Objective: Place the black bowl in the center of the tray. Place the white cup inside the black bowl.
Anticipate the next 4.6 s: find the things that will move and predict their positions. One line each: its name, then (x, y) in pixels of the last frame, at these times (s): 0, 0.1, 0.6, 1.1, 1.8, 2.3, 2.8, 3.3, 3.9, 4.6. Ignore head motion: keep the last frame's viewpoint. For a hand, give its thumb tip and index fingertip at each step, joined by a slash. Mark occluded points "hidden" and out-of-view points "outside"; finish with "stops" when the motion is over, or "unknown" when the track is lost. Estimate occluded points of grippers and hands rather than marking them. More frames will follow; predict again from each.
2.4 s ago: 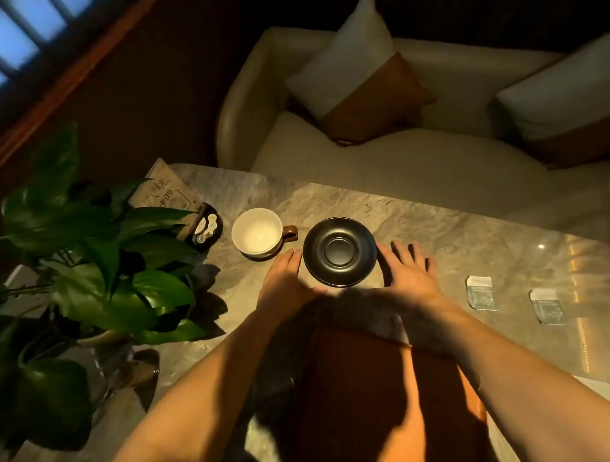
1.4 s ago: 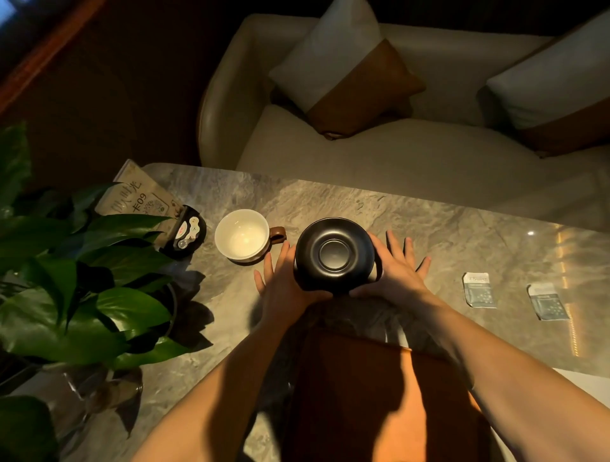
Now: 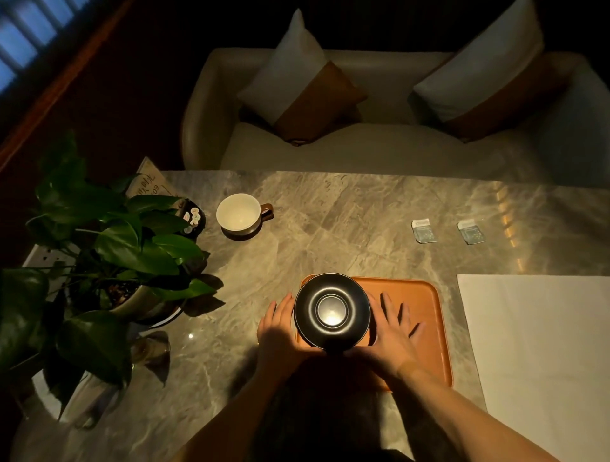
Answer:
shallow black bowl: (332, 311) (332, 314) (333, 323) (333, 323) (332, 324) (332, 329) stops
left hand: (332, 348)/(295, 304) (334, 353)/(299, 306) (330, 366)/(294, 308) (318, 362)/(292, 306) (318, 357)/(293, 307) (315, 366)/(292, 311) (300, 349)/(281, 306) (275, 265)/(254, 250) (252, 233)/(208, 212) (251, 234)/(219, 210)
right hand: (340, 352)/(369, 291) (340, 357)/(371, 296) (342, 366)/(371, 305) (341, 365)/(374, 306) (339, 366)/(372, 309) (339, 371)/(370, 312) (355, 334)/(371, 300) (332, 260)/(337, 248) (279, 217)/(277, 196) (269, 210)/(266, 207)

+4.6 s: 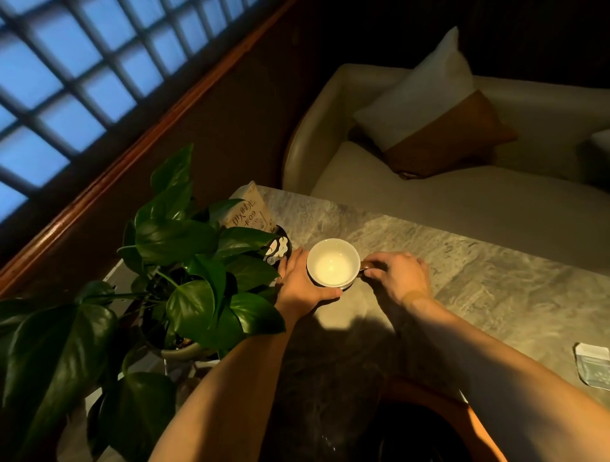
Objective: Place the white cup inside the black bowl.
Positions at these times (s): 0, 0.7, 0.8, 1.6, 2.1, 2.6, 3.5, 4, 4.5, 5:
white cup with brown handle: (334, 264) (376, 305) (389, 327) (417, 456) outside outside outside outside stops
left hand: (339, 291)/(309, 250) (385, 351)/(363, 288) (397, 374)/(374, 303) outside/(400, 423) outside/(400, 430) outside/(396, 435) outside/(409, 427) outside/(402, 435) outside outside
right hand: (367, 268)/(364, 261) (421, 326)/(417, 313) (433, 349)/(431, 332) outside outside outside outside outside outside outside

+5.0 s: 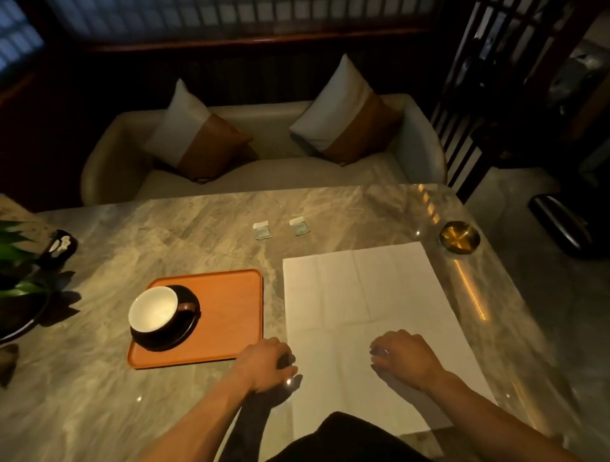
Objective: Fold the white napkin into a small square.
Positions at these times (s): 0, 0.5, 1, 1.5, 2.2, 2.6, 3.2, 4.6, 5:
white napkin: (368, 324) (368, 324) (368, 324) (368, 324) (371, 326) (371, 320) (367, 304) (362, 296) (363, 293)
left hand: (297, 366)/(292, 358) (310, 405)/(308, 391) (325, 451)/(324, 426) outside/(323, 443) (313, 435)/(316, 431) (298, 384)/(305, 381) (287, 296)/(290, 295) (280, 267)/(280, 270) (292, 282)/(283, 272)
right hand: (372, 353)/(370, 343) (414, 400)/(404, 382) (467, 422)/(453, 399) (518, 431)/(501, 422) (493, 395)/(497, 401) (479, 345)/(478, 343) (448, 270)/(447, 270) (417, 251)/(416, 248) (417, 261)/(417, 247)

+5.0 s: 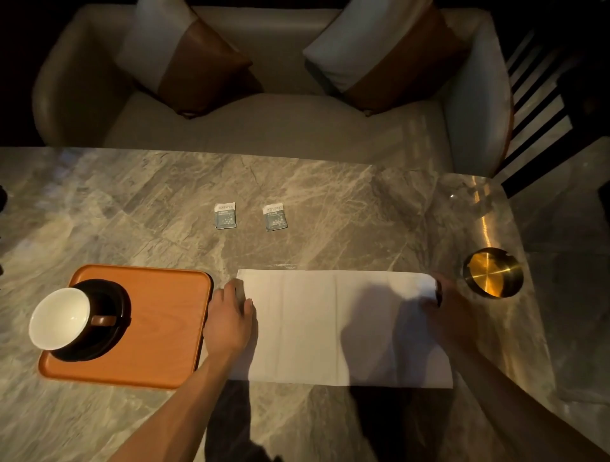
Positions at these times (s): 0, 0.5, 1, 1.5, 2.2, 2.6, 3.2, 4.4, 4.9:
white napkin: (337, 326) (337, 325) (336, 333) (335, 337) (335, 337) (335, 337) (335, 337) (336, 337) (344, 349)
left hand: (247, 301)/(239, 283) (232, 360)/(225, 340) (223, 376)/(224, 380) (221, 379)/(220, 376) (330, 363)/(325, 333) (314, 368)/(310, 335) (265, 355)/(258, 323) (250, 344)/(242, 344) (249, 340)/(247, 347)
right hand: (421, 297)/(427, 277) (440, 374)/(458, 353) (443, 387)/(447, 385) (436, 390)/(449, 376) (339, 363)/(349, 329) (362, 370)/(373, 335) (397, 374)/(408, 340) (426, 429)/(464, 364) (434, 434)/(481, 368)

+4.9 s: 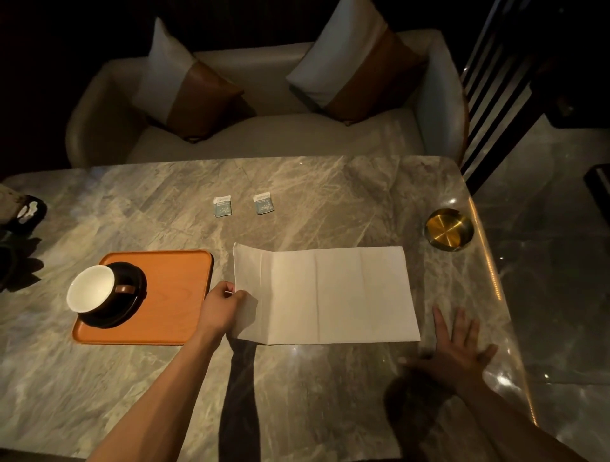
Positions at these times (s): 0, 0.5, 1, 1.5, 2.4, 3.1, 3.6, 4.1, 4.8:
white napkin: (320, 294) (351, 294) (379, 290) (368, 294) (369, 299) (366, 297) (364, 295) stops
left hand: (241, 292)/(240, 298) (288, 282)/(289, 290) (364, 276)/(364, 285) (413, 298)/(405, 303) (397, 265)/(412, 261) (374, 251)/(379, 237) (324, 253)/(327, 248) (319, 250)/(319, 241) (349, 286)/(338, 262)
right hand: (397, 354)/(439, 304) (420, 370)/(446, 302) (422, 370)/(450, 302) (420, 363)/(450, 302) (414, 324)/(417, 330) (418, 325)/(421, 338) (413, 328)/(421, 341) (405, 333)/(425, 341) (367, 287)/(374, 263)

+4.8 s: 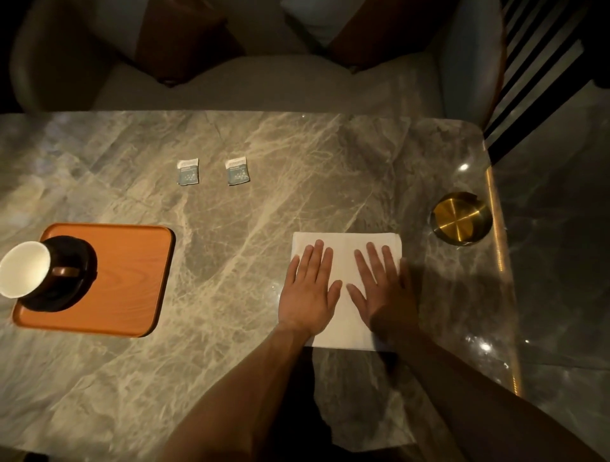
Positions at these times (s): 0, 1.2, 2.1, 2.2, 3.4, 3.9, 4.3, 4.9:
white napkin: (346, 289) (345, 289) (342, 311) (342, 317) stops
left hand: (333, 280)/(322, 250) (304, 246)/(305, 234) (289, 279)/(293, 265) (287, 292)/(290, 278) (283, 341)/(284, 328) (319, 314)/(319, 287) (333, 316)/(329, 281) (333, 317)/(328, 283)
right hand: (354, 284)/(365, 253) (365, 259)/(373, 233) (388, 290)/(384, 291) (387, 303)/(382, 302) (382, 353)/(382, 336) (350, 328)/(356, 303) (341, 321)/(347, 293) (338, 324)/(348, 288)

